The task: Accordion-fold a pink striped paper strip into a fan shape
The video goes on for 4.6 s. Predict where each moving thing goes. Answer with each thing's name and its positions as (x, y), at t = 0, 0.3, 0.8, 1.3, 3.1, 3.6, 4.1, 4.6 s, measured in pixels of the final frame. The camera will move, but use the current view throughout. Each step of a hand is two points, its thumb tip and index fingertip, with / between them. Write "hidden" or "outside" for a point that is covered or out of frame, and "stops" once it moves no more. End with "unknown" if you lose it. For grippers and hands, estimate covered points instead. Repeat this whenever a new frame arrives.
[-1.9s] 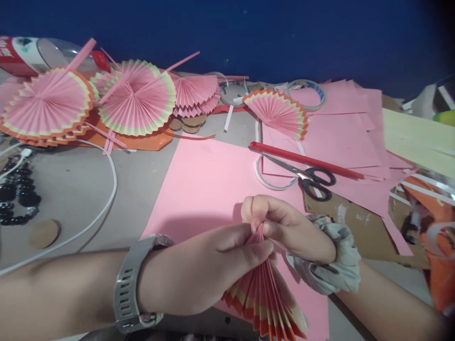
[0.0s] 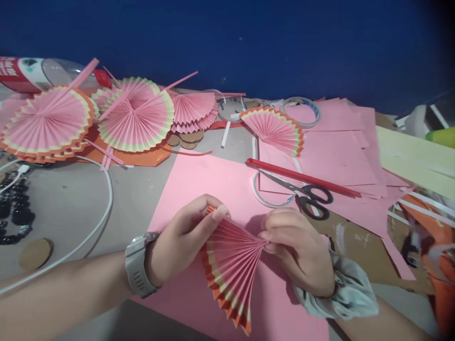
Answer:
pink pleated fan with orange and yellow stripes: (231, 265) (222, 260) (216, 265) (227, 247) hidden (250, 207) (251, 214) (234, 217)
left hand: (225, 209)/(226, 225) (225, 207)/(227, 225) (222, 196)/(230, 218) (206, 203)/(230, 198) (191, 181)/(208, 203) (234, 228)/(230, 190) (226, 211)/(232, 188) (204, 187)/(206, 168)
right hand: (269, 243)/(262, 240) (250, 257)/(254, 253) (249, 264)/(257, 271) (262, 257)/(263, 264) unknown

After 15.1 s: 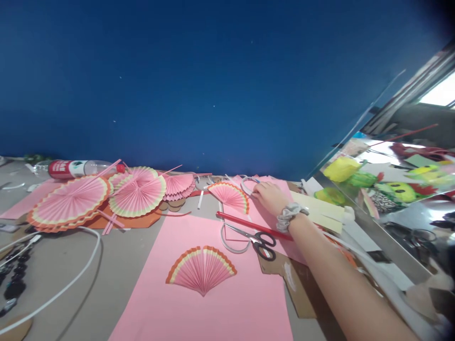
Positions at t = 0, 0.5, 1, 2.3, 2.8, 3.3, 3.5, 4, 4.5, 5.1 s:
white tape roll with blue-printed core: (250, 187) (253, 187) (245, 172) (209, 225) (188, 203) (191, 201) (191, 201) (195, 205) (195, 206) (206, 206)
stack of pink paper sheets: (263, 210) (263, 210) (263, 210) (263, 210) (263, 210) (267, 206) (268, 205) (243, 197) (253, 207) (247, 208)

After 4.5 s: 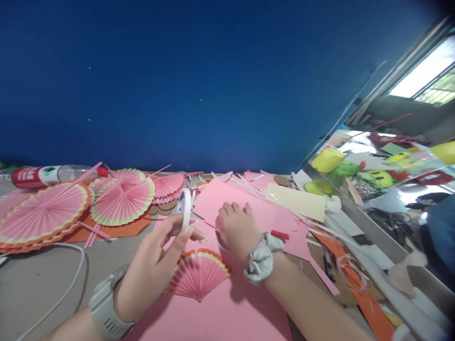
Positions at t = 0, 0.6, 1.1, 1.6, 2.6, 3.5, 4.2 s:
white tape roll with blue-printed core: (184, 211) (196, 210) (213, 220) (217, 216) (230, 202) (251, 194) (232, 195)
stack of pink paper sheets: (245, 206) (239, 210) (239, 210) (239, 210) (239, 210) (250, 183) (253, 201)
round pink fan with pale green rim: (122, 198) (122, 198) (117, 194) (82, 160) (134, 192) (130, 192) (121, 193)
left hand: (189, 229)/(194, 225) (197, 241)/(204, 232) (133, 210)/(137, 196) (54, 165)/(66, 158) (159, 209)/(155, 192) (160, 208)/(159, 192) (145, 194)/(151, 187)
right hand: (223, 220)/(220, 211) (203, 218)/(202, 224) (204, 235)/(205, 238) (214, 225)/(213, 226) (226, 220)/(221, 212) (247, 198)/(252, 189) (217, 210)/(217, 193)

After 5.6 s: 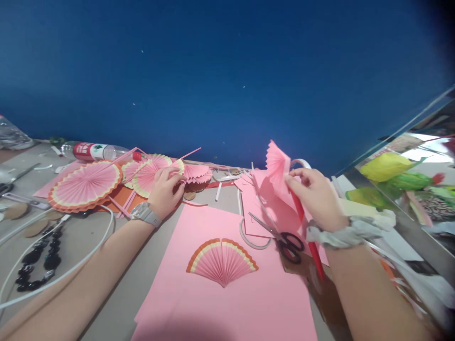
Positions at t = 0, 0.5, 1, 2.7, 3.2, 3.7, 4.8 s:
pink pleated fan with orange and yellow stripes: (278, 164) (285, 164) (258, 184) hidden hidden (276, 191) (276, 191)
white tape roll with blue-printed core: (299, 170) (317, 168) (271, 193) hidden hidden (305, 200) (298, 184)
stack of pink paper sheets: (274, 199) (276, 209) (298, 206) (277, 206) (263, 207) (252, 207) (248, 209)
long red strip: (307, 230) (254, 256) stops
right hand: (287, 177)/(286, 179) (290, 183)/(295, 178) (240, 208)/(257, 197) (270, 174)/(276, 176) unknown

